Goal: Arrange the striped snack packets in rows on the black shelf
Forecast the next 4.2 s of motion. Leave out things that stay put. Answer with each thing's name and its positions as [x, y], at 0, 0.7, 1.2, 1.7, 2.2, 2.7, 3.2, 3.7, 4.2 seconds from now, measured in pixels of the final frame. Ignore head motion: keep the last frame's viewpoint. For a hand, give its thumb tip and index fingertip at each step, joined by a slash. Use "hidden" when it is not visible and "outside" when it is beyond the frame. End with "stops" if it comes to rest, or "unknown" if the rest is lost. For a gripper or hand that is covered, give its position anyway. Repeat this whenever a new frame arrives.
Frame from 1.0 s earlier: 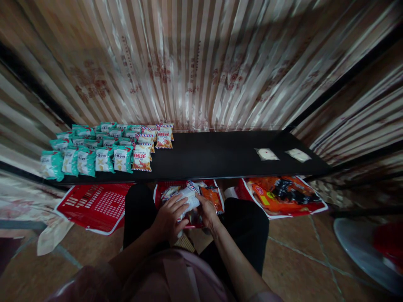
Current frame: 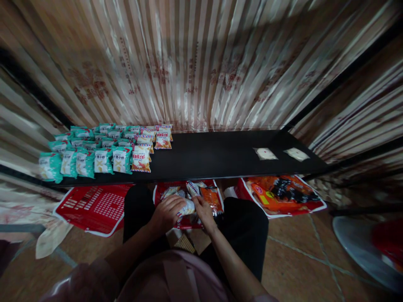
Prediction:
striped snack packet: [186, 207] [181, 210] [183, 210] [184, 204] [184, 201] [185, 194] [177, 188] [173, 181] [170, 173]
left hand: [179, 212]/[187, 205] [184, 206]/[186, 201] [185, 203]/[183, 201] [182, 199]/[181, 191] [182, 195]/[180, 190] [182, 199]/[181, 192] [174, 191]/[175, 189] [170, 187]/[170, 180] [168, 180]/[165, 172]
right hand: [193, 197]/[190, 200] [186, 206]/[181, 200] [184, 208]/[182, 205] [189, 201]/[186, 200] [191, 196]/[186, 200] [193, 189]/[185, 191] [179, 193]/[176, 189] [173, 187]/[174, 184] [168, 180]/[170, 176]

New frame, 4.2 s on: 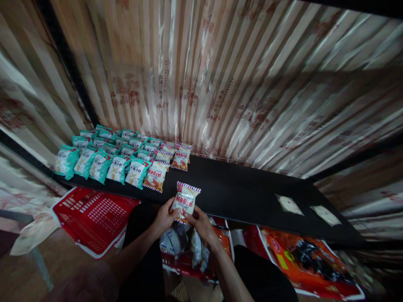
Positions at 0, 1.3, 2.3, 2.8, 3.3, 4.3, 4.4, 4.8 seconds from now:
striped snack packet: [184, 202] [185, 175] [180, 165] [180, 165] [179, 165] stops
striped snack packet: hidden hidden hidden hidden hidden hidden [184, 227] [179, 234]
left hand: [181, 210]/[178, 198] [178, 182]/[178, 174] [177, 183]/[176, 170] [177, 183]/[176, 171] [177, 184]/[177, 171] [183, 226]/[188, 224] [178, 229]/[181, 220] [171, 224]/[174, 215]
right hand: [185, 214]/[185, 207] [182, 183]/[183, 181] [180, 173]/[181, 170] [180, 173]/[184, 166] [180, 173]/[182, 169] [195, 225]/[191, 222] [191, 231]/[188, 227] [183, 241]/[180, 231]

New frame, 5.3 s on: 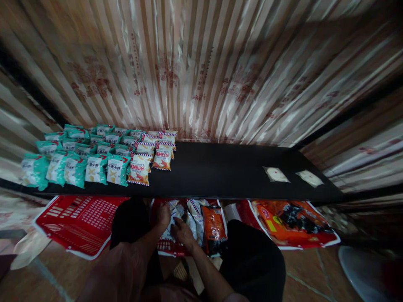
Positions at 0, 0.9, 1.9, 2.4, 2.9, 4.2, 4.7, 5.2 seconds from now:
striped snack packet: [175, 220] [173, 211] [176, 221] [186, 222] [187, 223] [179, 227] [179, 232] [181, 234]
left hand: [167, 208]/[169, 208] [170, 221]/[173, 223] [171, 248]/[177, 240] [184, 256]/[188, 235] [181, 246]/[187, 231] [174, 242]/[183, 232] [177, 242]/[185, 233] [183, 240]/[188, 231]
right hand: [175, 227]/[173, 218] [183, 209]/[177, 215] [177, 220]/[177, 222] unknown

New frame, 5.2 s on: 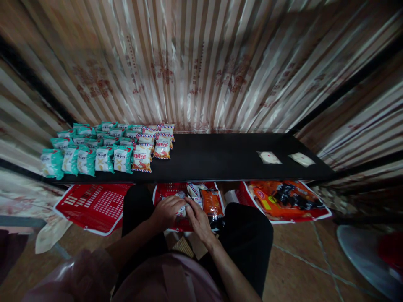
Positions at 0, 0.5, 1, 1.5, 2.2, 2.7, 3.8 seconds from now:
striped snack packet: [181, 207] [183, 212] [182, 210] [184, 207] [185, 201] [182, 197] [173, 188]
left hand: [183, 211]/[187, 205] [182, 210]/[186, 204] [182, 211]/[181, 205] [181, 200]/[182, 191] [180, 194]/[181, 193] [178, 197]/[179, 196] [170, 191]/[170, 187]
right hand: [187, 208]/[184, 198] [182, 215]/[182, 203] [183, 214]/[181, 207] [189, 207]/[185, 202] [190, 198]/[185, 197] [187, 194]/[183, 194] [176, 195]/[177, 194]

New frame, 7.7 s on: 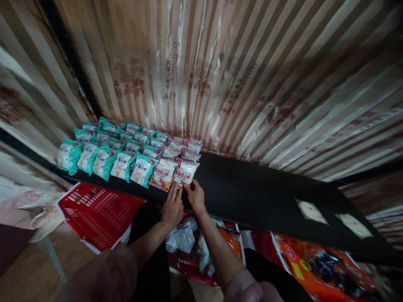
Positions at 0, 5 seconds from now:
striped snack packet: [184, 237] [205, 249]
left hand: [179, 201]/[182, 188] [195, 263]/[191, 256]
right hand: [186, 184]/[187, 179] [212, 249]/[213, 251]

